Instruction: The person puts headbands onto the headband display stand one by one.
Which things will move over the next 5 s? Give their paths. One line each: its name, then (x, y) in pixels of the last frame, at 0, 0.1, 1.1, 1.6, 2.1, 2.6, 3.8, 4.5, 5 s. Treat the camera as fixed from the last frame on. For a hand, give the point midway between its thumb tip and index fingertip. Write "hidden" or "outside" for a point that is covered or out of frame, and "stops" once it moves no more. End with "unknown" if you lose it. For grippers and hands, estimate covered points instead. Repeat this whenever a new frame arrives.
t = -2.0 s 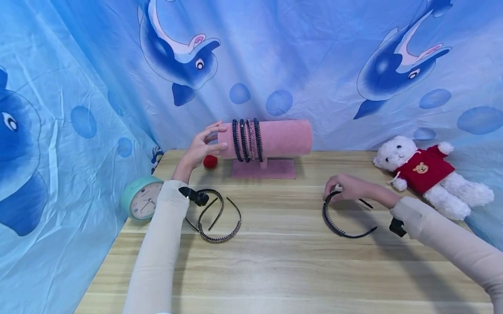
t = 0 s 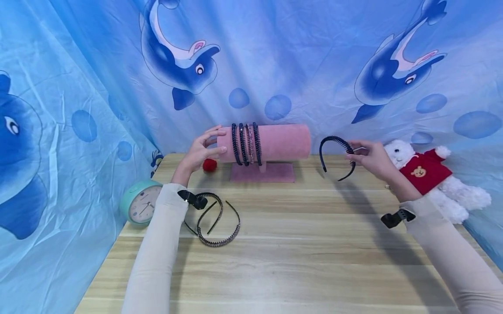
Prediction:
black beaded headband: (343, 142) (341, 139) (323, 131) (314, 132) (310, 136) (310, 138) (301, 138) (290, 140) (283, 140)
right hand: (344, 149) (342, 147) (319, 135) (310, 134) (307, 137) (309, 134) (296, 135) (285, 136) (277, 137)

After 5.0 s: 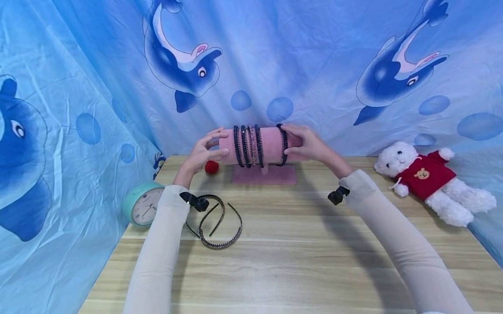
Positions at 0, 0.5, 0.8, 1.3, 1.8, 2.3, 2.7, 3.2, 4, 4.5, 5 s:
black beaded headband: (284, 142) (280, 142) (277, 143) (272, 142) stops
left hand: (223, 142) (223, 143) (223, 143) (223, 142) (223, 143) (223, 143) (223, 142) (219, 142) (197, 183) (198, 195) (199, 197)
right hand: (279, 139) (275, 139) (272, 137) (267, 137) (263, 137) (262, 137) (270, 138) (286, 139) stops

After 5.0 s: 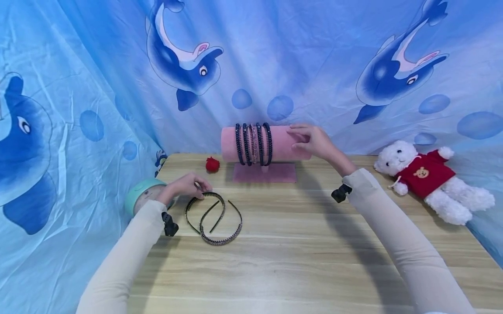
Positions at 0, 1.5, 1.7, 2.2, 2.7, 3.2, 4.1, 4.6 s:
pinkish rhinestone headband: (206, 194) (193, 177) (192, 173) (190, 163) (198, 149) (205, 141) (216, 137) (220, 138)
left hand: (200, 195) (187, 180) (184, 177) (184, 166) (191, 154) (199, 145) (213, 136) (218, 137)

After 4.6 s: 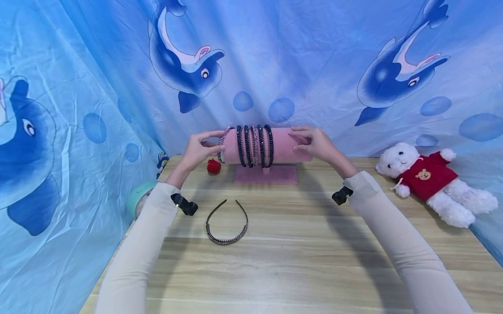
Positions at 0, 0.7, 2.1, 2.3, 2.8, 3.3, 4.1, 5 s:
pinkish rhinestone headband: (222, 140) (222, 141) (225, 142) (226, 143) (227, 143) (228, 144) (233, 144) (232, 144)
left hand: (219, 139) (219, 144) (223, 142) (224, 142) (223, 143) (224, 143) (229, 143) (223, 143)

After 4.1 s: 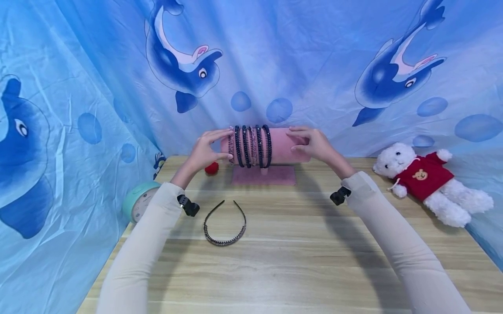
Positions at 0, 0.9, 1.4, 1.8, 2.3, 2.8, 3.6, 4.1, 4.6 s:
purple-grey rhinestone headband: (225, 243) (225, 243) (225, 243) (225, 243) (225, 243) (225, 243) (225, 243) (229, 246) (242, 244)
right hand: (286, 141) (286, 141) (285, 142) (274, 160) (255, 196) (241, 223) (238, 236) (240, 241) (256, 234)

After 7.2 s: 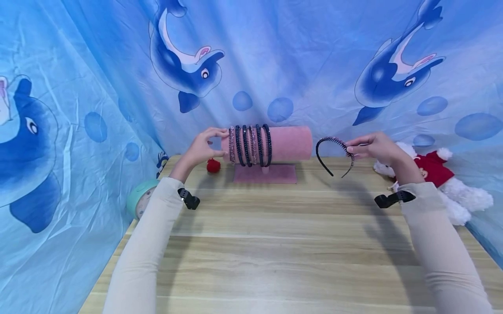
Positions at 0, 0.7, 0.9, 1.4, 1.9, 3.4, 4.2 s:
purple-grey rhinestone headband: (338, 141) (326, 132) (323, 131) (314, 136) (313, 139) (309, 140) (303, 141)
right hand: (344, 149) (326, 136) (322, 133) (311, 136) (310, 141) (307, 134) (301, 135)

